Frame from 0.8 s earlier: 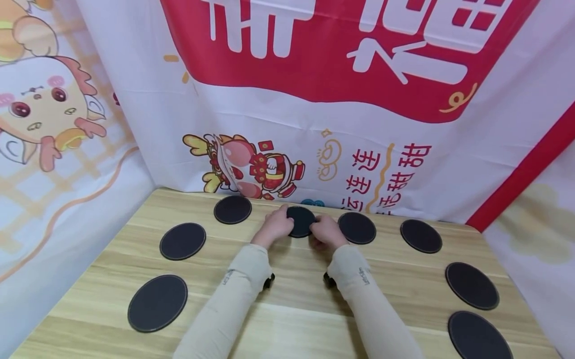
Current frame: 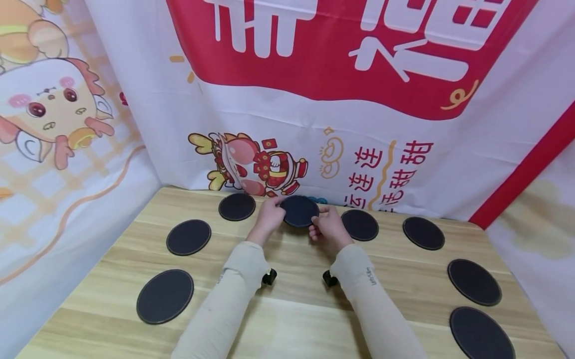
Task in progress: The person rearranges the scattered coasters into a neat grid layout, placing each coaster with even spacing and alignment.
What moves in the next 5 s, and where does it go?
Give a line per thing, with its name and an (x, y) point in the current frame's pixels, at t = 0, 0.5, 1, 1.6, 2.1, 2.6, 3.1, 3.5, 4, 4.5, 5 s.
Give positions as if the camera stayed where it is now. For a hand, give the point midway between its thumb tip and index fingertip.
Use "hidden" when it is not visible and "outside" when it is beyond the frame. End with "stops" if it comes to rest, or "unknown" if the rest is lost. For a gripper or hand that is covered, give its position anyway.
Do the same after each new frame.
round dark teal-black coaster: (298, 210) (289, 209) (281, 212) (269, 221) (260, 233) (261, 236) (260, 240) stops
left hand: (279, 203) (268, 202) (260, 205) (247, 216) (240, 228) (240, 233) (239, 234) (238, 234) (240, 233) (240, 234) (243, 230)
right hand: (310, 214) (301, 210) (292, 212) (280, 218) (271, 230) (271, 232) (270, 236) (270, 236) (273, 237) stops

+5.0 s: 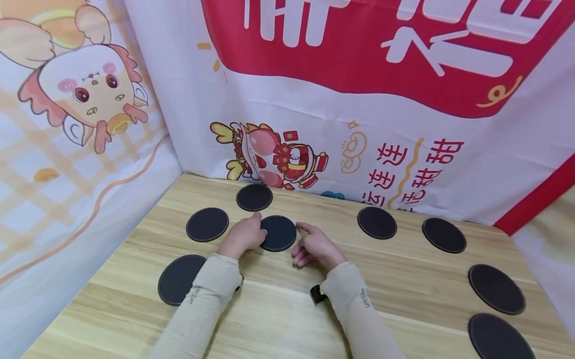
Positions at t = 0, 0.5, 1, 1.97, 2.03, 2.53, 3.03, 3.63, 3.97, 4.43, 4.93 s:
round black coaster: (377, 223) (377, 223) (377, 223) (375, 223) (376, 223) (373, 224) (370, 217) (365, 211) (356, 214) (336, 220) (323, 232)
left hand: (261, 221) (315, 215) (345, 215) (360, 217) unknown
right hand: (295, 232) (331, 219) (377, 219) (382, 230) (382, 228) (384, 226) (382, 215) (376, 209) (365, 212) (345, 218) (332, 228)

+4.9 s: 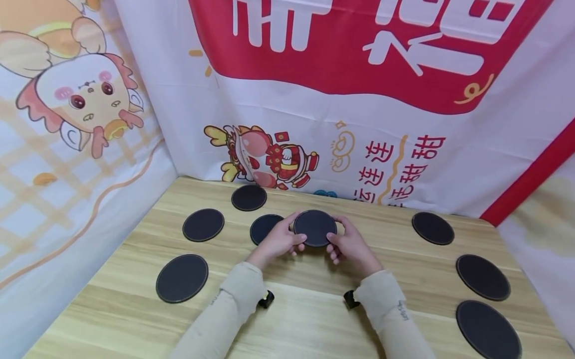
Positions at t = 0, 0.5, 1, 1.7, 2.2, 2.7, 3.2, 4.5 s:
round black coaster: (182, 278) (182, 278) (182, 278) (182, 278) (182, 278) (182, 278) hidden (229, 240)
left hand: (299, 222) (296, 227) (295, 231) (295, 231) (281, 216) (218, 235) unknown
right hand: (324, 225) (323, 229) (325, 233) (321, 234) (311, 233) (256, 257) (215, 270) (242, 231)

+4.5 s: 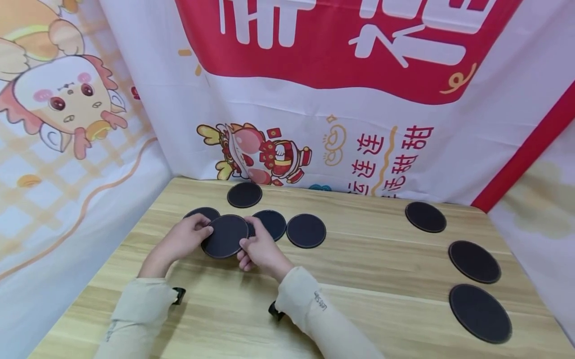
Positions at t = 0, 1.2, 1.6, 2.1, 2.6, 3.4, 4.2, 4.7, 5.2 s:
round black coaster: (225, 236) (279, 214) (297, 215) (321, 213) (344, 221) (347, 230) stops
left hand: (208, 227) (260, 208) (281, 208) (303, 207) (326, 216) (331, 226) stops
right hand: (238, 227) (293, 209) (311, 210) (334, 210) (356, 217) (360, 226) (358, 231) stops

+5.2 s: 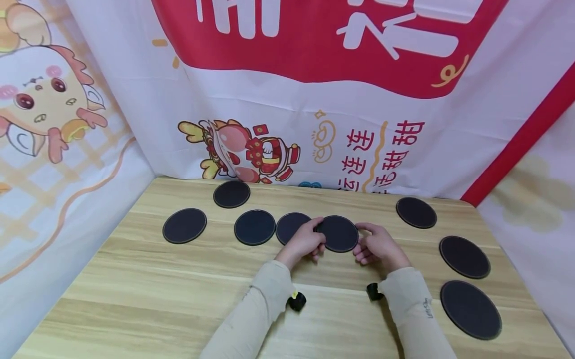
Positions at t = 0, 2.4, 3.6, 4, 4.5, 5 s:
round black coaster: (470, 309) (467, 307) (403, 222) (395, 223) (392, 227) (392, 230)
left hand: (320, 228) (439, 286) (379, 214) (374, 216) (372, 220) (371, 224)
right hand: (353, 233) (481, 301) (414, 217) (407, 218) (404, 222) (403, 224)

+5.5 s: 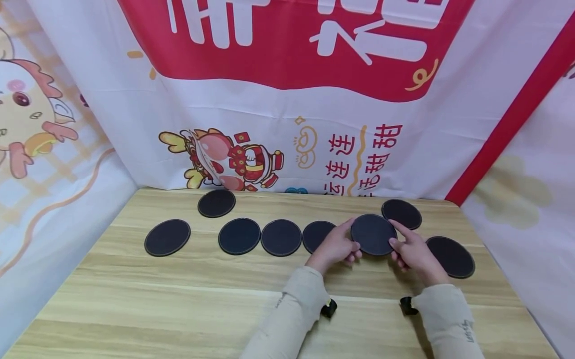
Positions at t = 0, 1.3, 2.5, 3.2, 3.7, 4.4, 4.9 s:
round black coaster: (374, 234) (367, 244) stops
round black coaster: (450, 257) (450, 257) (450, 257) (450, 257) (444, 266) (439, 248) (425, 238)
left hand: (351, 230) (343, 239) (342, 239) (389, 259) (420, 262) (408, 246) (390, 232)
right hand: (385, 229) (381, 243) (390, 240) (438, 240) (448, 257) (443, 238) (429, 225)

